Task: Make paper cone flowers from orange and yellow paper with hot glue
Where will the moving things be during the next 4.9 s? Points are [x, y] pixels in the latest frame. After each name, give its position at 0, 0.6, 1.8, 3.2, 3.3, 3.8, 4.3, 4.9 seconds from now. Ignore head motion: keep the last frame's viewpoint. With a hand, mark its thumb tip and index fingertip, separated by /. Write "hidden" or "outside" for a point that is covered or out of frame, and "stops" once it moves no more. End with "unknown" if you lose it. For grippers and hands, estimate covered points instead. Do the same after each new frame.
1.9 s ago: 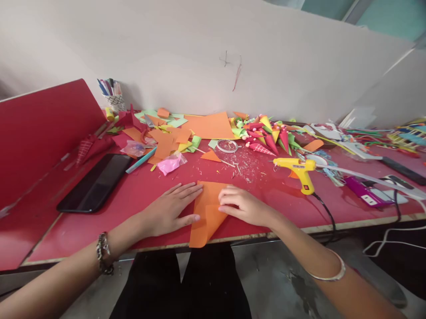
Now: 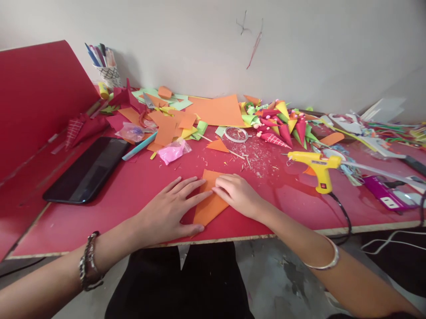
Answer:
orange paper sheet: [210, 204] [210, 201] [216, 197] [223, 224] [226, 226] [222, 216] [219, 212] [218, 204]
left hand: [203, 227]/[213, 191] [201, 228]/[213, 206] [196, 238]/[212, 205] [213, 239]/[225, 220] [210, 232]/[223, 221] [206, 222]/[227, 213] [202, 234]/[212, 230] [202, 223]/[197, 224]
right hand: [214, 187]/[220, 194] [214, 186]/[221, 193] [214, 253]/[203, 227] [242, 237]/[230, 225] [249, 240]/[234, 235] [246, 236]/[232, 228] [234, 229]/[221, 226] [228, 223]/[226, 224]

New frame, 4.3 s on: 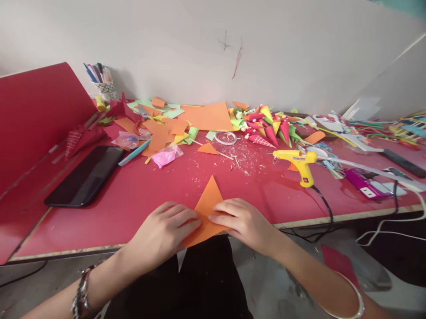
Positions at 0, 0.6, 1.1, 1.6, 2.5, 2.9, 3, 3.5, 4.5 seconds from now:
orange paper sheet: [208, 208] [208, 201] [210, 195] [211, 193] [209, 198] [210, 202] [210, 201] [203, 203] [212, 204]
left hand: [192, 229]/[202, 225] [193, 219]/[189, 221] [192, 212]/[177, 219] [181, 216]/[208, 216] [166, 247]/[190, 223] [162, 245]/[188, 225] [162, 245]/[188, 224] [168, 237]/[187, 203] [199, 201]/[203, 188]
right hand: [222, 223]/[210, 221] [216, 218]/[215, 220] [215, 208]/[222, 212] [215, 207]/[220, 210] [221, 230]/[209, 217] [242, 220]/[233, 211] [241, 213]/[231, 203] [217, 204]/[206, 203] [219, 185]/[214, 185]

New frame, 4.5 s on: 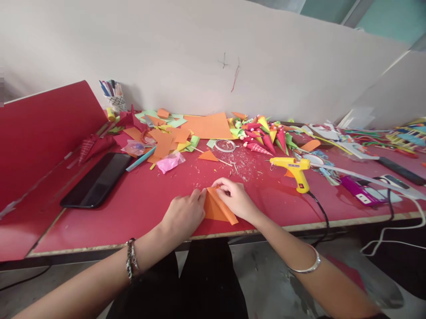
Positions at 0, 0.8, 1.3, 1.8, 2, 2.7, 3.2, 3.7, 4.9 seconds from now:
orange paper sheet: [212, 208] [212, 209] [213, 211] [214, 210] [214, 209] [201, 196] [200, 192] [207, 214] [200, 202]
orange paper strip: [225, 207] [225, 204] [229, 203] [243, 209] [251, 207] [177, 150] [153, 145] stops
left hand: [200, 205]/[204, 193] [195, 208]/[201, 202] [195, 208]/[201, 202] [194, 208]/[202, 198] [197, 207]/[204, 196] [171, 160]/[168, 169] [172, 177]/[193, 163] [191, 219]/[203, 219] [184, 204]/[175, 212]
right hand: [219, 190]/[214, 190] [224, 199]/[220, 192] [232, 200]/[228, 203] [247, 204]/[242, 207] [253, 202]/[249, 204] [208, 199]/[215, 170] [222, 199]/[211, 196] [226, 208]/[213, 216] [217, 201]/[224, 209]

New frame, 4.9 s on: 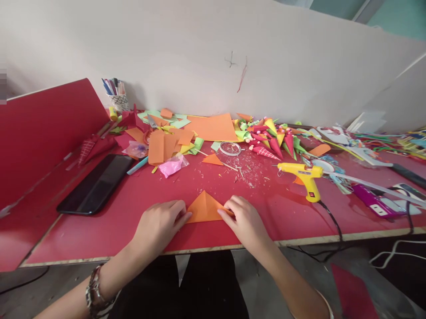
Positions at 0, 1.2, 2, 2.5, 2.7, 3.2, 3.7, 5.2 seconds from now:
orange paper sheet: [204, 209] [204, 210] [204, 211] [205, 210] [205, 209] [212, 207] [203, 238] [201, 181]
left hand: [187, 211]/[178, 219] [182, 225]/[206, 208] [181, 226]/[205, 206] [177, 222]/[201, 196] [181, 219]/[200, 190] [192, 214]/[198, 212] [181, 222]/[195, 224] [189, 200]/[182, 204]
right hand: [222, 208]/[230, 218] [223, 207]/[221, 205] [216, 244]/[210, 221] [246, 232]/[236, 217] [241, 230]/[235, 215] [225, 224]/[223, 218] [222, 235]/[214, 229] [213, 200]/[219, 169]

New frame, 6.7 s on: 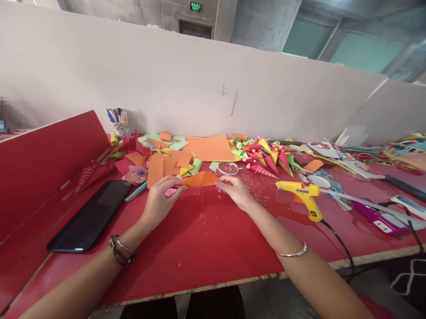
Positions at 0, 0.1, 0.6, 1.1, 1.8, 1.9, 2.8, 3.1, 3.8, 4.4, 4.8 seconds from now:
orange paper sheet: [200, 180] [201, 179] [202, 192] [198, 183] [197, 184] [198, 183] [203, 180] [201, 184] [207, 196] [202, 188] [200, 189]
left hand: [184, 186]/[186, 187] [184, 185]/[185, 187] [187, 189]/[188, 187] [186, 188]/[181, 192] [195, 193]/[193, 187] [195, 193]/[193, 181] [197, 194]/[197, 190] [199, 194]/[194, 200] [200, 200]/[198, 203] [202, 200]/[200, 205] [201, 203]/[198, 207]
right hand: [216, 183]/[216, 187] [218, 181]/[220, 185] [216, 191]/[215, 188] [214, 188]/[214, 189] [213, 187]/[216, 183] [215, 184]/[216, 177] [210, 189]/[209, 192] [204, 195]/[205, 196] [203, 203]/[203, 202] [202, 199]/[201, 200] [201, 200]/[199, 201]

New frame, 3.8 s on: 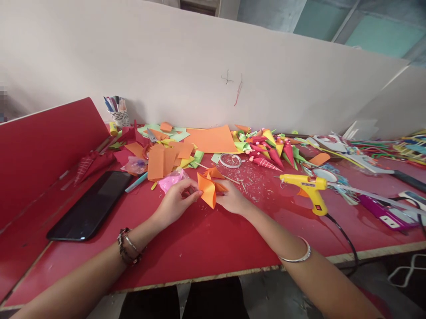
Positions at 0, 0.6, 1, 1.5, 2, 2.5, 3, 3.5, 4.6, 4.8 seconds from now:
orange paper sheet: [208, 188] [203, 180] [201, 181] [202, 180] [201, 184] stops
left hand: [202, 192]/[199, 195] [203, 192]/[201, 197] [202, 195]/[199, 199] [204, 194]/[202, 194] [204, 197]/[204, 193] [204, 195]/[203, 197] [199, 189]/[199, 195] [202, 190]/[201, 198] [207, 196]/[200, 208] [207, 197]/[200, 212]
right hand: [204, 195]/[204, 194] [204, 191]/[202, 192] [203, 192]/[200, 193] [204, 192]/[201, 192] [205, 195]/[200, 194] [205, 188]/[201, 187] [206, 189]/[203, 185] [204, 191]/[206, 183] [204, 189]/[213, 202] [205, 186]/[218, 198]

